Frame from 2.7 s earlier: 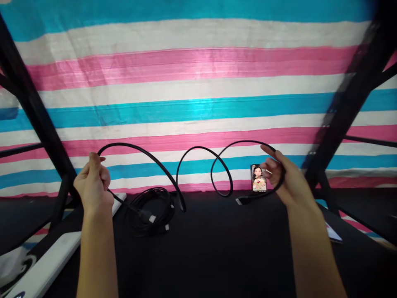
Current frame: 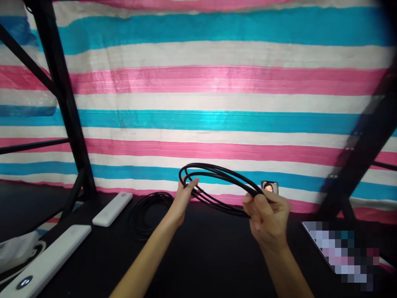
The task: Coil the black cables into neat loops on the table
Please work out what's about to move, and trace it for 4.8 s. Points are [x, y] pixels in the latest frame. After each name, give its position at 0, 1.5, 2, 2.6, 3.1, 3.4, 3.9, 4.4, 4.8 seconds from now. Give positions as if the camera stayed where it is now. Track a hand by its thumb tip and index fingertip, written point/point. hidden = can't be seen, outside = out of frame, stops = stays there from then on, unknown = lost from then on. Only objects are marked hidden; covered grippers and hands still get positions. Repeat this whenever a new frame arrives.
black cable: [222, 190] [221, 220] [227, 226] [223, 225] [221, 224] [221, 224] [220, 224] [213, 210] [214, 227]
left hand: [197, 177]/[193, 177] [207, 209]/[213, 195] [206, 213]/[219, 195] [205, 214]/[219, 196] [207, 207]/[213, 182] [210, 206]/[209, 174] [214, 202]/[210, 181] [204, 187]/[196, 197] [207, 207]/[199, 216]
right hand: [248, 191]/[237, 201] [204, 207]/[202, 204] [204, 211]/[205, 207] [205, 211]/[210, 210] [205, 205]/[205, 192] [205, 202]/[202, 193] [211, 194]/[208, 189] [216, 186]/[215, 184] [222, 217]/[226, 220]

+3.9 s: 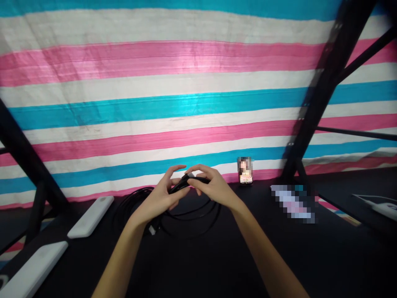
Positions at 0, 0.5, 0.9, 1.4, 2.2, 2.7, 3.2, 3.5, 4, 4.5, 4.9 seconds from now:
black cable: [190, 206] [191, 194] [199, 208] stops
black cable: [133, 209] [133, 209] [133, 209] [133, 209] [132, 205] [87, 192] [118, 182] [149, 174] [164, 183] [198, 170] [189, 171]
left hand: [191, 186]/[187, 168] [183, 174]/[177, 185] [190, 192]/[185, 202] [173, 188]/[170, 183] [153, 188]/[149, 187] [102, 167]/[103, 173] [111, 166]/[117, 162] [127, 159]/[140, 162] [145, 158]/[153, 166] [182, 179]/[185, 181] [170, 171]/[172, 175]
right hand: [188, 180]/[186, 175] [194, 171]/[194, 169] [206, 197]/[211, 200] [208, 188]/[210, 184] [204, 180]/[204, 179] [196, 181]/[197, 183] [177, 188]/[178, 169] [182, 179]/[187, 157] [196, 167]/[203, 182] [235, 148]/[232, 156] [222, 149]/[221, 152]

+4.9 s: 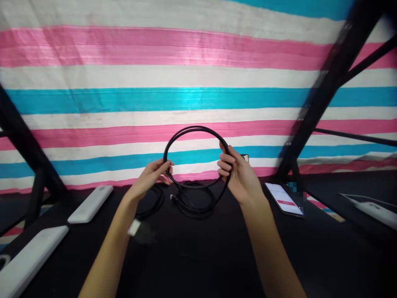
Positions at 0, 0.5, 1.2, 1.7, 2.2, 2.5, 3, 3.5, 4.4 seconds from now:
black cable: [197, 159] [199, 163] [189, 171] [188, 171] [190, 165] [192, 166] [193, 174] [220, 168] [231, 162]
left hand: [173, 162]/[174, 167] [169, 160]/[168, 164] [154, 154]/[153, 144] [124, 147]/[123, 141] [119, 147]/[123, 145] [126, 148]/[132, 149] [136, 149]/[141, 150] [178, 177]/[172, 196] [148, 151]/[151, 162]
right hand: [226, 142]/[224, 146] [238, 142]/[221, 150] [250, 138]/[235, 147] [282, 135]/[274, 143] [267, 135]/[259, 141] [248, 140]/[239, 145] [230, 151]/[223, 144] [249, 142]/[248, 136] [277, 147]/[269, 142]

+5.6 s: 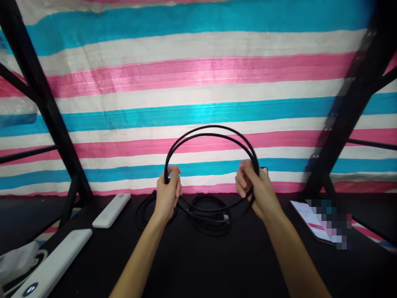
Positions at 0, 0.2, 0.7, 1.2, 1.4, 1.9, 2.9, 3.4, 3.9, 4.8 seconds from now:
black cable: [211, 171] [208, 182] [215, 194] [234, 177] [239, 176] [258, 153] [224, 206] [200, 216] [209, 216] [197, 206]
left hand: [179, 166]/[181, 174] [173, 164]/[177, 172] [193, 172]/[192, 180] [203, 204]/[196, 195] [193, 216]/[187, 227] [205, 216]/[200, 238] [182, 182]/[187, 186] [184, 179]/[189, 174] [198, 185]/[203, 181] [200, 183]/[197, 183]
right hand: [246, 161]/[241, 168] [228, 170]/[230, 166] [240, 162]/[250, 180] [278, 168]/[280, 188] [286, 154]/[277, 169] [318, 148]/[297, 155] [235, 182]/[230, 182] [203, 189]/[205, 184] [206, 181]/[209, 186] [203, 184]/[209, 192]

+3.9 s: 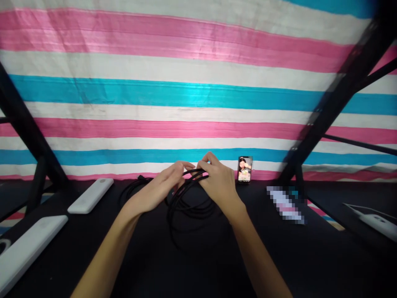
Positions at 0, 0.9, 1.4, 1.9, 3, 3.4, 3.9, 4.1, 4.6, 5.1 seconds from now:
black cable: [195, 201] [184, 191] [204, 151] [195, 153] [192, 179] [195, 172] [215, 155] [217, 156] [210, 194] [195, 190]
left hand: [187, 171]/[192, 167] [189, 168]/[186, 168] [181, 157]/[181, 171] [177, 158]/[177, 170] [180, 167]/[171, 156] [178, 160]/[170, 149] [170, 156]/[167, 159] [176, 160]/[180, 168] [191, 168]/[199, 178] [188, 169]/[173, 179]
right hand: [195, 167]/[198, 172] [192, 169]/[198, 178] [232, 150]/[240, 171] [217, 155]/[225, 174] [200, 158]/[201, 166] [213, 151]/[211, 158] [249, 145]/[239, 148] [251, 142]/[239, 145] [207, 168]/[210, 177] [196, 166]/[195, 164]

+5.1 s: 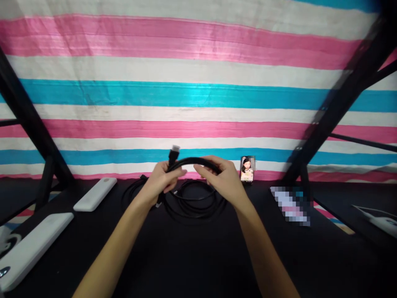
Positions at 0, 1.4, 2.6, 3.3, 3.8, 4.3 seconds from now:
black cable: [195, 189] [197, 162] [196, 187] [196, 189] [197, 193] [191, 191]
left hand: [188, 168]/[173, 177] [180, 167]/[173, 180] [184, 179]/[180, 185] [188, 192]/[183, 195] [174, 183]/[167, 186] [168, 193]/[160, 184]
right hand: [196, 165]/[196, 164] [210, 162]/[215, 186] [209, 179]/[207, 177] [212, 188]/[211, 185] [211, 190]/[215, 187] [206, 191]/[207, 188]

